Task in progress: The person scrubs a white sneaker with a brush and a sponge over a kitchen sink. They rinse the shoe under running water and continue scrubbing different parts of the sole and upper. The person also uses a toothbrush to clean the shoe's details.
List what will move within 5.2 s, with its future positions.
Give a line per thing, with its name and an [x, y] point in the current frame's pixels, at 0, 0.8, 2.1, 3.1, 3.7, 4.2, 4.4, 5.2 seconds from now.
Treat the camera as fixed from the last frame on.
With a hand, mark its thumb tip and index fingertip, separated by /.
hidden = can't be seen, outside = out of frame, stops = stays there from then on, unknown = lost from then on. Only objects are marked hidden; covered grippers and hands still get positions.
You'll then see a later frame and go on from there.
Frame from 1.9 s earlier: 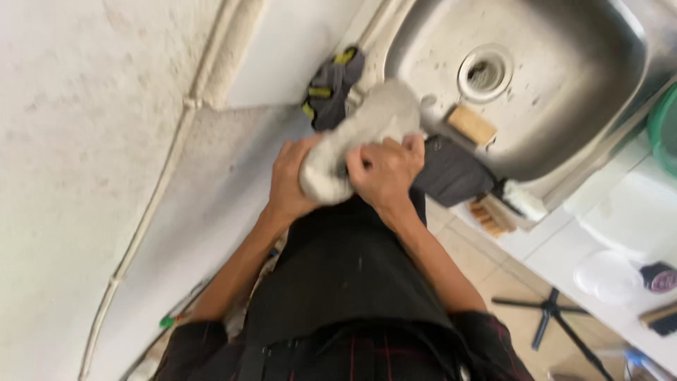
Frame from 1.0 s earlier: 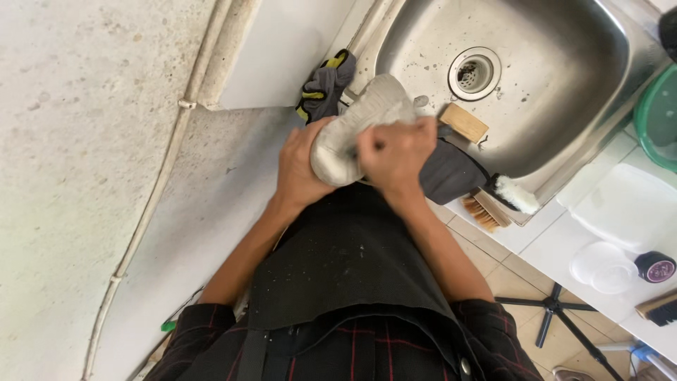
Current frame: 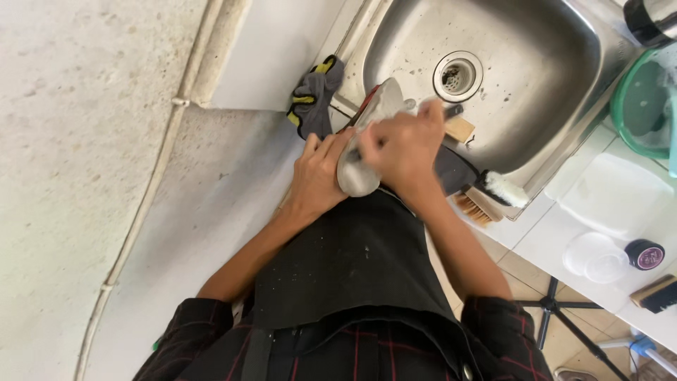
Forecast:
sneaker with white sole: [365, 132] [376, 137] [375, 127] [358, 143] [341, 156] stops
small black detail brush: [407, 131] [433, 117] [410, 168] [416, 162] [402, 159] [423, 119] [406, 149] [424, 138]
left hand: [361, 180]/[355, 133] [366, 177]/[365, 131] [362, 172]/[357, 116] [353, 195]/[331, 138] [336, 212]/[304, 157] [333, 217]/[308, 165] [331, 219]/[297, 169] [336, 218]/[299, 169]
right hand: [380, 124]/[387, 141] [414, 98]/[409, 126] [399, 150]/[397, 179] [398, 153]/[396, 174] [377, 155]/[387, 168] [418, 102]/[410, 125] [384, 142]/[389, 154] [407, 130]/[405, 145]

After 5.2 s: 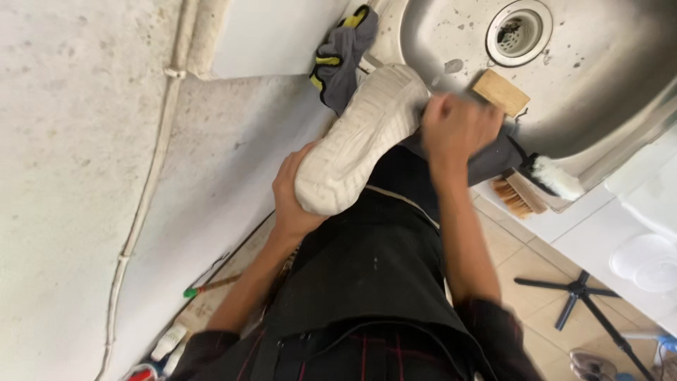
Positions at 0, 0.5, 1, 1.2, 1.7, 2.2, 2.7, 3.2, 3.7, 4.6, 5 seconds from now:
sneaker with white sole: [361, 139] [360, 137] [353, 137] [355, 137] [348, 134] [362, 140] [365, 144] [371, 140] [376, 124] [370, 131] [373, 130]
small black detail brush: [465, 114] [471, 112] [453, 121] [472, 86] [461, 105] [460, 89] [409, 125] [471, 89] [418, 122] [451, 93] [474, 64]
left hand: [354, 204]/[317, 147] [351, 202]/[314, 145] [344, 198]/[307, 149] [342, 196]/[306, 149] [333, 182]/[302, 141] [351, 197]/[328, 145] [357, 192]/[344, 143] [350, 189]/[343, 140] [353, 176]/[350, 124] [338, 168]/[348, 134] [341, 173]/[344, 134]
right hand: [445, 103]/[441, 121] [460, 97]/[449, 116] [429, 110]/[430, 131] [456, 72]/[445, 97] [443, 98]/[436, 119] [443, 81]/[440, 99] [407, 112]/[403, 146] [458, 69]/[477, 75] [413, 109]/[405, 139] [414, 94]/[415, 113] [459, 50]/[450, 76]

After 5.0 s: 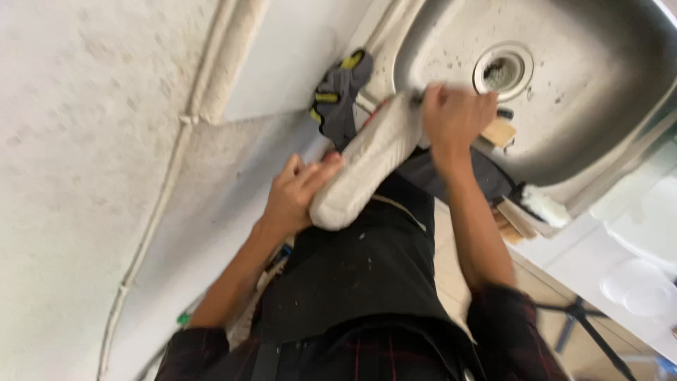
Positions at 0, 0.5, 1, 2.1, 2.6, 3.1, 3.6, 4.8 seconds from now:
sneaker with white sole: [367, 161] [358, 163] [356, 150] [351, 161] [352, 145] [478, 122] [551, 125] [506, 73]
small black detail brush: [458, 105] [436, 116] [450, 100] [451, 109] [482, 114] [535, 121] [530, 128] [530, 128]
left hand: [337, 201]/[339, 164] [335, 202]/[337, 170] [332, 198]/[321, 160] [320, 191]/[339, 195] [319, 202]/[323, 164] [428, 161]/[466, 95] [501, 168]/[574, 110] [489, 94]/[559, 29]
right hand: [445, 88]/[437, 111] [419, 105]/[413, 132] [441, 86]/[435, 105] [428, 101]/[431, 117] [473, 90]/[463, 121] [541, 119]/[541, 111] outside [630, 62]/[605, 47]

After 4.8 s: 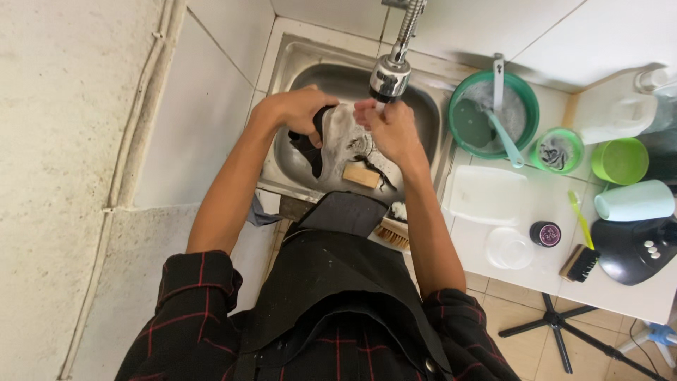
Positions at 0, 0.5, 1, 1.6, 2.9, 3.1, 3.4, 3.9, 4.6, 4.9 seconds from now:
sneaker with white sole: [328, 141] [332, 136] [328, 134] [318, 140] [295, 163] [295, 163] [296, 163] [300, 167] [296, 160] [289, 157]
wooden block scrub brush: [361, 176] [361, 176] [361, 176] [361, 176] [355, 172] [356, 168] [365, 147] [371, 132] [363, 157] [364, 151]
left hand: [322, 153]/[345, 113] [318, 155]/[344, 115] [310, 155]/[337, 111] [304, 163]/[326, 118] [278, 194]/[295, 149] [278, 192]/[296, 150] [277, 193]/[296, 150] [289, 194]/[301, 149] [280, 194]/[286, 144] [272, 189]/[269, 138]
right hand: [365, 116]/[354, 114] [360, 111]/[350, 115] [358, 120]/[344, 135] [357, 123]/[338, 131] [345, 156]/[344, 161] [367, 135]/[357, 155] [382, 116]/[363, 129] [381, 99]/[371, 110] [367, 130]/[359, 150] [370, 124]/[362, 149]

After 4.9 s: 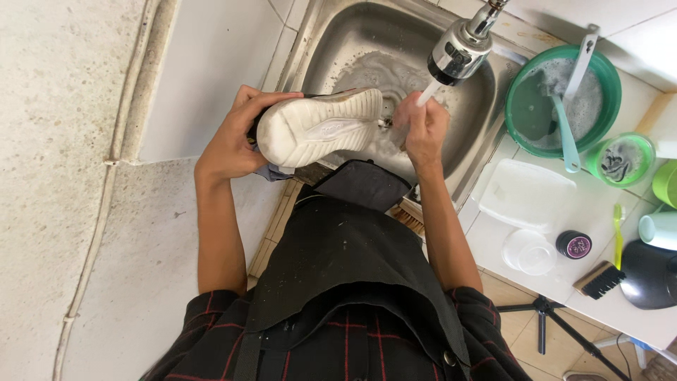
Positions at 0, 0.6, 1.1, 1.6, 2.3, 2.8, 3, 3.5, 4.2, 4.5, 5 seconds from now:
sneaker with white sole: [317, 127] [316, 121] [344, 129] [351, 131] [431, 153] [428, 154] [417, 150] [310, 156] [296, 166] [291, 164] [299, 157]
wooden block scrub brush: [403, 129] [403, 147] hidden hidden [529, 98] [531, 95] [544, 88] [342, 140] [283, 199] [283, 191] [255, 188]
left hand: [294, 160]/[298, 103] [292, 154]/[309, 98] [319, 153]/[352, 111] [330, 152]/[367, 109] [399, 174]/[442, 142] [409, 194]/[429, 136] [400, 186]/[410, 126] [316, 195]/[289, 141] [292, 199]/[273, 161] [292, 206]/[268, 160] [282, 212]/[262, 170]
right hand: [419, 100]/[401, 127] [386, 141]/[399, 119] [461, 20]/outside outside [517, 113]/[545, 79] [519, 110]/[547, 82] [531, 107]/[566, 76] [341, 157]/[341, 141] [276, 221]/[269, 198] [272, 210]/[272, 188] [266, 216]/[259, 203]

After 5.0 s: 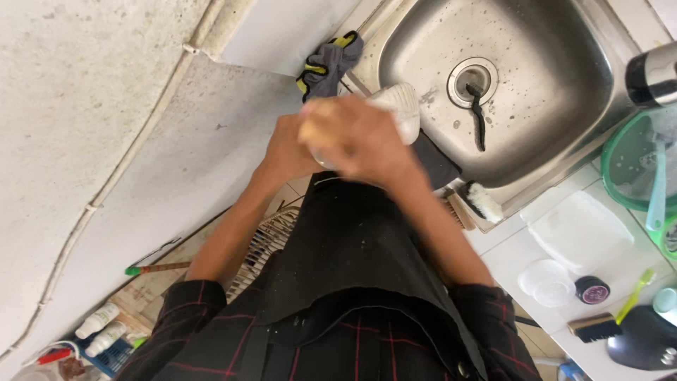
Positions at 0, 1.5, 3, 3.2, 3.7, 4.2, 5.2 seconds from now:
sneaker with white sole: [379, 114] [338, 134] [329, 131] [339, 119] [332, 124] [328, 131] [323, 112]
wooden block scrub brush: [320, 132] [353, 147] [387, 114] [326, 138] [362, 134] [397, 86] [394, 86]
left hand: [338, 167]/[334, 114] [319, 176]/[318, 121] [307, 171]/[297, 119] [316, 167]/[308, 110] [303, 166]/[289, 115] [304, 167]/[294, 125] [306, 152]/[285, 111]
right hand: [331, 171]/[327, 153] [344, 158]/[349, 141] [379, 119]/[383, 129] [317, 154]/[329, 150] [356, 146]/[365, 148] [387, 83]/[398, 79] [384, 88]/[397, 86]

